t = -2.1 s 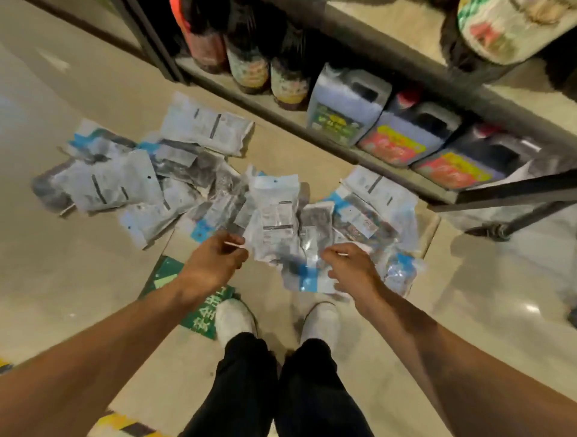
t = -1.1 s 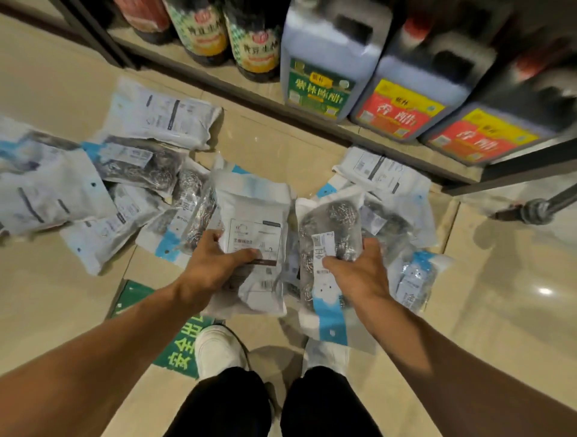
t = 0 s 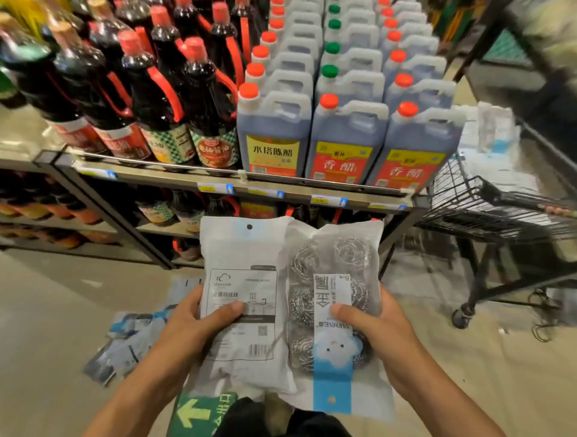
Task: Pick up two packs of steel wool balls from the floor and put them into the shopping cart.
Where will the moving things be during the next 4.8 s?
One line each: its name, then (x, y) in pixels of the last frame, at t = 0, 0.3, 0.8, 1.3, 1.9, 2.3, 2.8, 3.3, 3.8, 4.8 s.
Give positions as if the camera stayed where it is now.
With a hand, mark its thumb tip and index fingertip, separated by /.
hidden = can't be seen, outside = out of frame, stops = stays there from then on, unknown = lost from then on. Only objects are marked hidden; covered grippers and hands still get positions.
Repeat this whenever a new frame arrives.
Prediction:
white steel wool pack: (243, 302) (278, 284) (417, 315) outside outside outside (561, 138) (511, 188) (508, 190) (534, 173)
clear steel wool pack with blue label: (336, 315) (372, 331) (523, 408) outside outside outside outside (559, 191) (541, 198) (528, 193)
left hand: (242, 309)/(239, 290) (277, 284)/(281, 266) (435, 320)/(428, 294) outside outside outside outside/(560, 129) (522, 183)/(509, 183) (517, 183)/(490, 180) (537, 167)/(531, 163)
right hand: (331, 313)/(341, 282) (371, 325)/(385, 302) (527, 400)/(546, 377) outside outside outside outside (571, 183)/(563, 184) (556, 193)/(553, 196) (564, 172)/(563, 168)

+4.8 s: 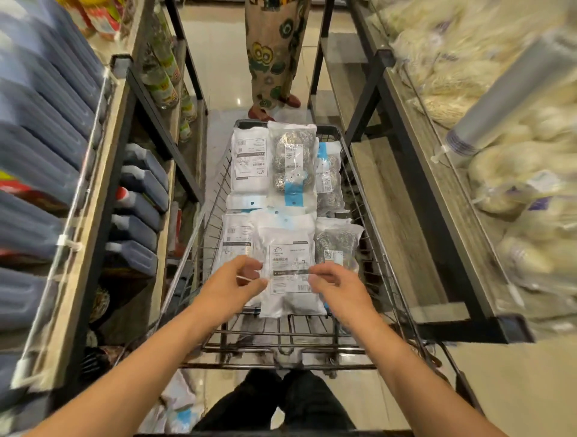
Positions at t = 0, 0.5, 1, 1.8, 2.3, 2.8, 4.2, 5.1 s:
left hand: (265, 279)/(262, 268) (175, 372)/(178, 363) outside unknown
right hand: (309, 277)/(308, 270) (294, 334)/(289, 332) outside unknown

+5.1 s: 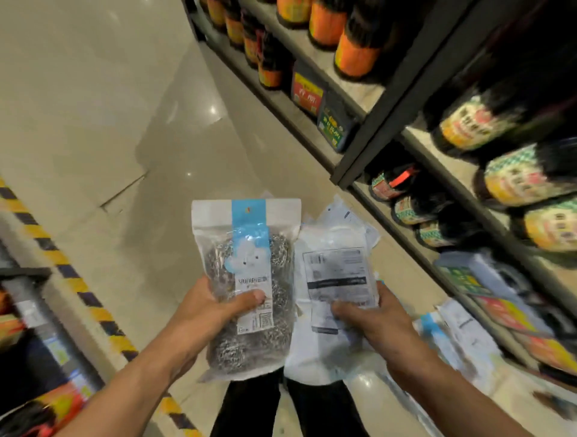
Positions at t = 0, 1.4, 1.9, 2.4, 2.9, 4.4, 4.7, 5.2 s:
clear steel wool pack with blue label: (248, 287) hidden hidden hidden hidden outside outside outside
white steel wool pack: (332, 299) hidden hidden hidden hidden outside outside outside

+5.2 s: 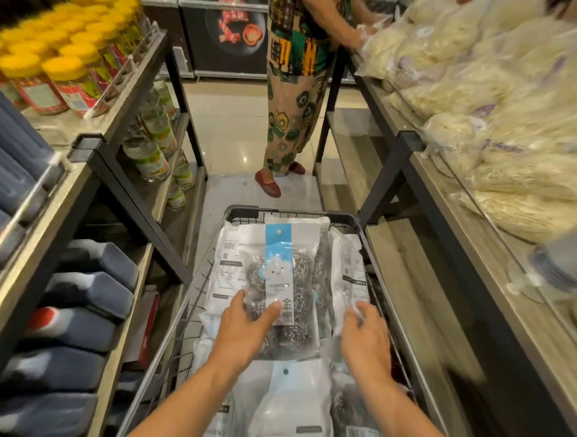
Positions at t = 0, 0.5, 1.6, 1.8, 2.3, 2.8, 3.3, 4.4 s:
white steel wool pack: (349, 284) (342, 305) stops
left hand: (281, 298)/(258, 282) outside unknown
right hand: (351, 309)/(355, 299) outside unknown

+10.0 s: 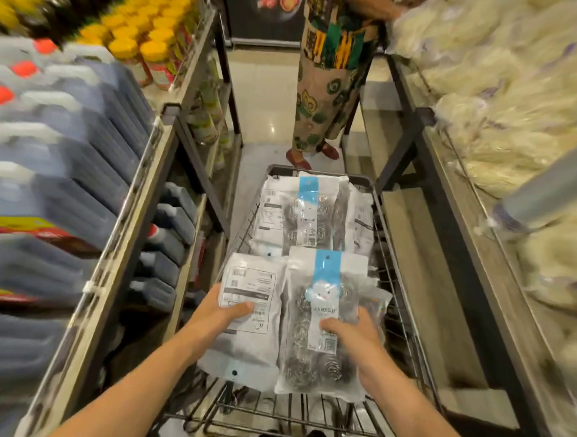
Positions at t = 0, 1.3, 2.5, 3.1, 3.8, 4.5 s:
clear steel wool pack with blue label: (323, 320) (303, 334) (303, 334) hidden hidden hidden
left hand: (253, 308)/(254, 289) (229, 357)/(234, 345) outside unknown
right hand: (318, 329)/(334, 307) (304, 365)/(304, 352) outside unknown

